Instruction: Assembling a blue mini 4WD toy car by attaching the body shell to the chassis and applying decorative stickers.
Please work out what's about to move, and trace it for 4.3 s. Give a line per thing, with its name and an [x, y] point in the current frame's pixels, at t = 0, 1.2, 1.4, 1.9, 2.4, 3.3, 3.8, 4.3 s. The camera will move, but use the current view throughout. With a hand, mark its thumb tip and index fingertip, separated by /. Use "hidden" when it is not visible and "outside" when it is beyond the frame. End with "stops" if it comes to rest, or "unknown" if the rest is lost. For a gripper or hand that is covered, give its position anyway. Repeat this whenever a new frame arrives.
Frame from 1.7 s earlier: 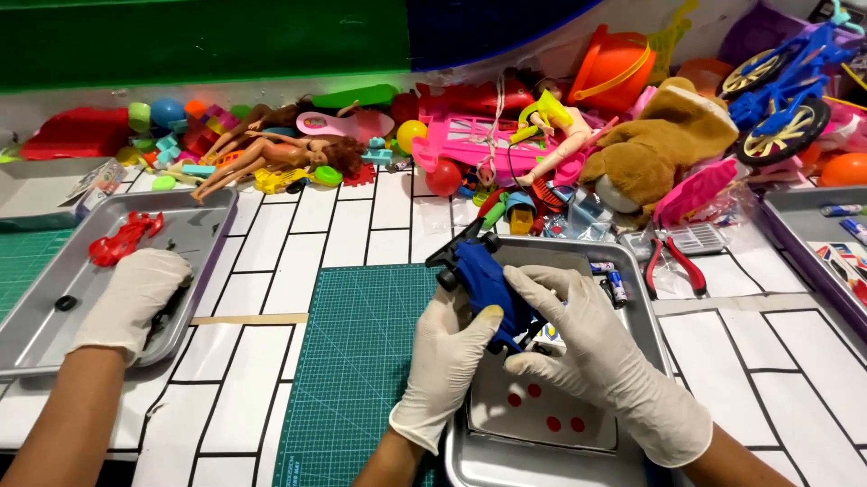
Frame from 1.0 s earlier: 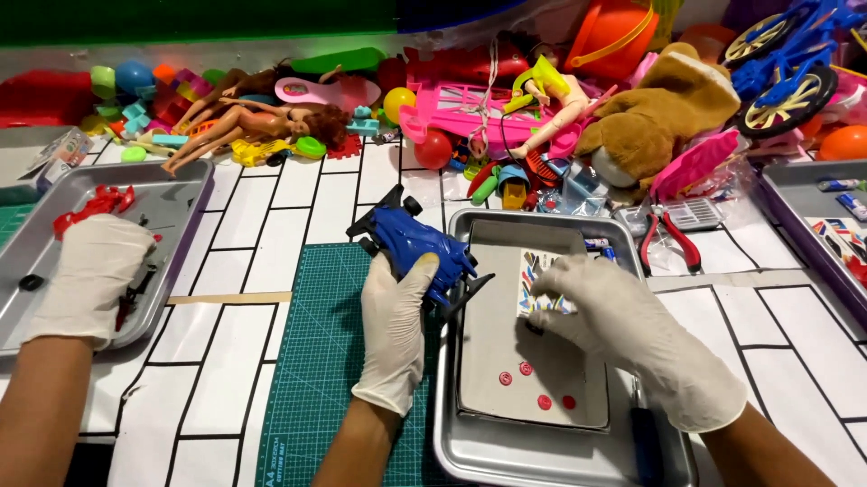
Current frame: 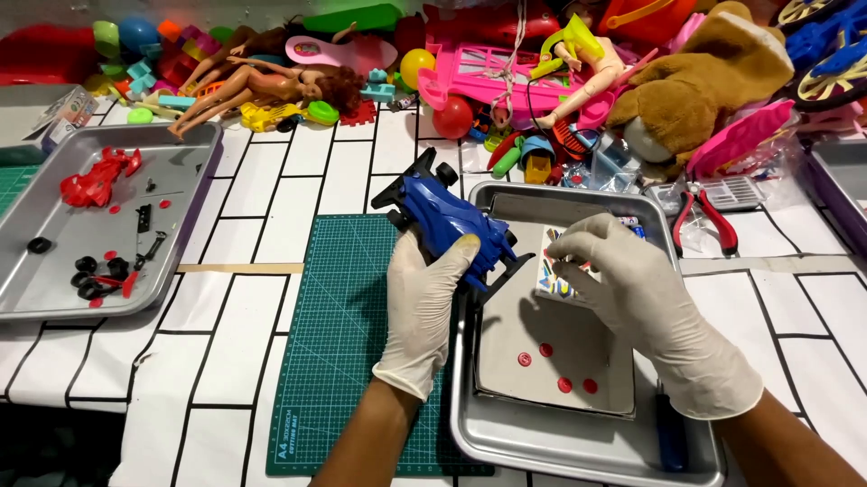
blue mini 4WD toy car: [454, 227] [485, 247] [486, 247] [486, 246] [481, 243] [479, 240] [484, 239] [451, 230]
left hand: [490, 233]/[446, 205] [513, 257]/[481, 220] [514, 259]/[482, 224] [516, 259]/[483, 218] [504, 253]/[486, 222] [499, 253]/[485, 221] [504, 251]/[487, 215] [494, 242]/[472, 229]
right hand: [561, 272]/[553, 258] [551, 274]/[552, 266] [552, 270]/[553, 265] [555, 267]/[554, 264] [550, 269]/[554, 259] [543, 274]/[550, 249] [543, 276]/[550, 258] [575, 250]/[574, 237]

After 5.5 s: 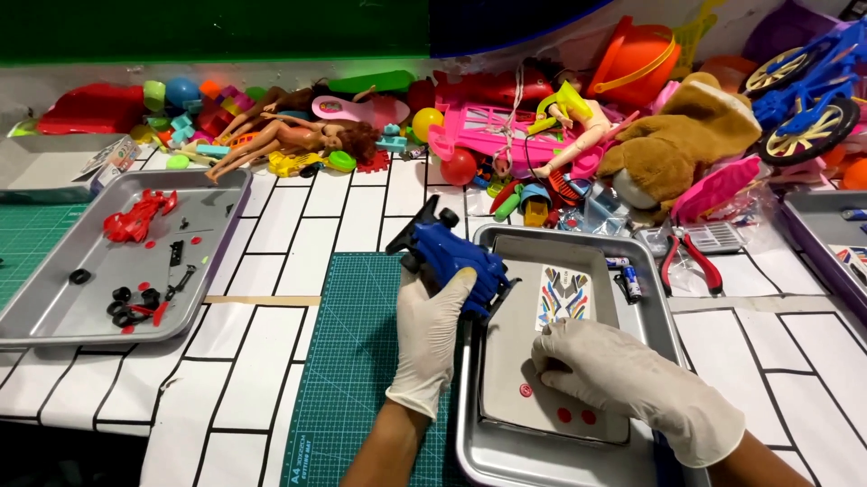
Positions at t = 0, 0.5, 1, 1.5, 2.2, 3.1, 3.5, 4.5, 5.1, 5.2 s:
blue mini 4WD toy car: [454, 261] [450, 266] [466, 275] [464, 290] [479, 278] [439, 264] [462, 270] [465, 271] [451, 264] [447, 263]
small red guide roller: hidden hidden hidden hidden [538, 291] [510, 254] [525, 249] [527, 253] [514, 252] [512, 257]
small red guide roller: [526, 390] [526, 390] [526, 390] [526, 390] [526, 390] hidden hidden [520, 331] [501, 323] [493, 327]
left hand: [470, 267]/[446, 242] [487, 268]/[444, 241] [488, 282]/[466, 261] [493, 292]/[472, 271] [493, 281]/[483, 258] [449, 263]/[442, 249] [479, 269]/[473, 257] [481, 272]/[474, 255] [461, 263]/[451, 247] [455, 260]/[444, 243]
right hand: [554, 379]/[548, 380] [560, 329]/[547, 308] [565, 293]/[555, 285] [567, 304]/[566, 294] [548, 304]/[538, 297] [539, 381]/[537, 382] [536, 328]/[530, 325] [530, 337]/[515, 328] [549, 369]/[556, 360] [560, 405]/[560, 393]

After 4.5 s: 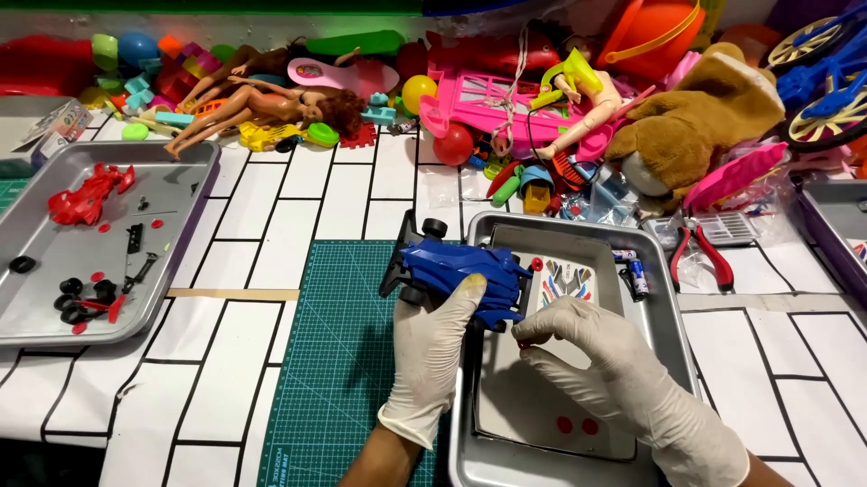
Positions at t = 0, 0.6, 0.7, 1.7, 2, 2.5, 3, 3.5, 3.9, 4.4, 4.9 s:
blue mini 4WD toy car: [462, 275] [446, 266] [441, 265] [528, 331] [538, 351] [539, 359] [473, 288] [467, 290] [488, 314] [537, 414] [540, 423]
small red guide roller: [536, 264] [523, 262] [520, 266] [574, 406] [571, 435] [569, 444] [540, 339] [533, 340] [549, 383] hidden hidden
small red guide roller: [523, 344] [502, 336] [492, 340] [491, 420] [487, 432] [485, 439] [466, 377] [465, 376] [461, 400] [443, 447] [447, 453]
small red guide roller: [564, 425] [564, 425] [564, 425] [582, 314] [588, 279] [577, 279] [475, 209] [468, 213] [507, 236] [617, 375] [620, 391]
small red guide roller: [589, 426] [589, 426] [589, 426] [589, 426] [589, 426] [589, 426] [589, 426] [588, 381] [586, 342] [584, 290] [551, 325]
left hand: [480, 277]/[472, 255] [458, 267]/[446, 246] [451, 263]/[439, 241] [532, 320]/[531, 284] [540, 345]/[544, 313] [542, 349]/[545, 319] [472, 278]/[470, 260] [469, 279]/[450, 246] [487, 294]/[476, 255] [540, 382]/[571, 313] [547, 393]/[569, 360]
right hand: [532, 348]/[517, 338] [551, 379]/[558, 370] [560, 416]/[560, 403] [596, 282]/[590, 275] [587, 289]/[586, 269] [580, 286]/[572, 267] [587, 401]/[588, 383] [591, 411]/[584, 413] [589, 327]/[575, 322] [588, 294]/[582, 280] [559, 321]/[550, 312]

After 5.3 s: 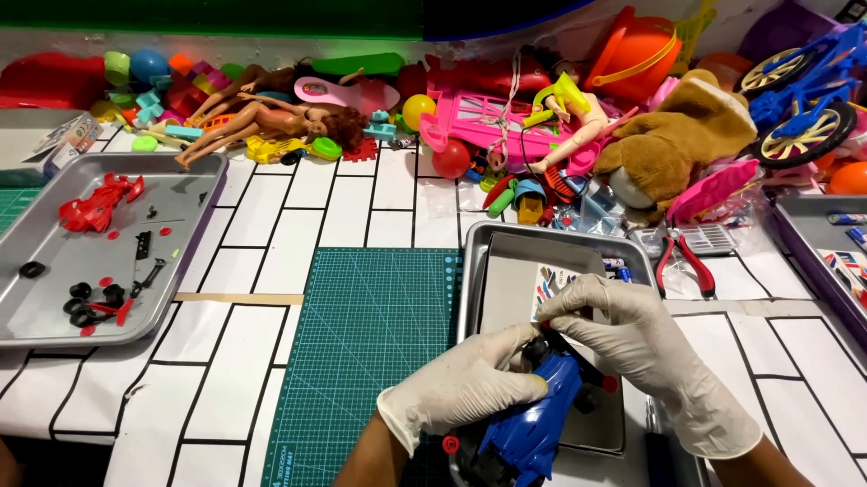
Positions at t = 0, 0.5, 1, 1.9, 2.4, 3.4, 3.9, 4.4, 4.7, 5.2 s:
blue mini 4WD toy car: [536, 413] [534, 415] [537, 415] [530, 332] [543, 322] [525, 330] [612, 376] outside outside hidden
shallow gray cardboard box: [550, 342] [550, 342] [550, 342] [550, 342] [550, 342] [544, 352] [621, 399] outside outside hidden
colorful sticker sheet: [554, 287] [554, 287] [554, 287] [554, 287] [554, 287] [554, 287] [690, 381] outside hidden hidden
small red guide roller: hidden hidden hidden [570, 411] [585, 394] [571, 377] [645, 420] outside outside hidden
small red guide roller: [451, 444] [451, 445] [453, 446] [489, 408] [504, 385] [501, 377] [566, 423] outside outside hidden
small red guide roller: [610, 384] [606, 388] [609, 382] [564, 263] [583, 258] [626, 298] [652, 322] outside hidden hidden
small red guide roller: [546, 325] [545, 329] [546, 327] [493, 259] [507, 254] [557, 310] [588, 344] outside hidden hidden
left hand: [542, 386]/[565, 359] [542, 389]/[560, 368] [544, 386]/[566, 355] [530, 310]/[531, 293] [478, 289]/[475, 290] [488, 320]/[470, 306] [559, 348]/[539, 334] [767, 484]/[732, 481] outside unknown
right hand: [549, 322]/[542, 315] [550, 321]/[543, 323] [551, 324]/[538, 313] [550, 305]/[552, 251] [554, 293]/[572, 244] [571, 298]/[587, 265] [720, 443]/[714, 389] outside unknown

